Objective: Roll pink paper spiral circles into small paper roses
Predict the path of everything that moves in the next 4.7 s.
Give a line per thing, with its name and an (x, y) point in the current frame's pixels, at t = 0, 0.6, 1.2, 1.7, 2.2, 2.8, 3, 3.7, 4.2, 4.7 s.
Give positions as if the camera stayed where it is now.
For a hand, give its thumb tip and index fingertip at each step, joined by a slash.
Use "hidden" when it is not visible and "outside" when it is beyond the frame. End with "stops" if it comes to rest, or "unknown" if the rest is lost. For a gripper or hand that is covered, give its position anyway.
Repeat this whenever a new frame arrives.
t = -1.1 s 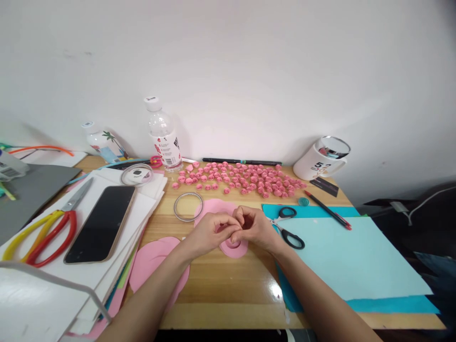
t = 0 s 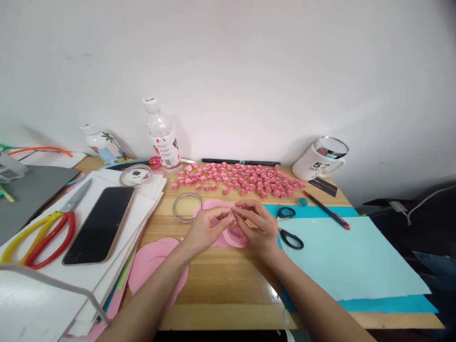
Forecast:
pink paper spiral: (236, 231) (231, 225) (231, 221) (229, 223) (228, 221) (230, 223) (229, 220) stops
left hand: (234, 218)/(238, 226) (228, 212)/(230, 222) (227, 210)/(229, 215) (227, 211)/(229, 217) (225, 210)/(228, 212) (230, 214)/(232, 218) (227, 210)/(230, 217) (228, 213)/(229, 216) (228, 211)/(225, 218) (221, 213)/(220, 215)
right hand: (237, 215)/(231, 211) (242, 205)/(244, 206) (241, 206)/(246, 203) (238, 209)/(243, 208) (239, 207)/(238, 204) (238, 211)/(243, 208) (238, 208)/(239, 204) (242, 206)/(243, 203) (241, 206)/(244, 205) (241, 205)/(241, 202)

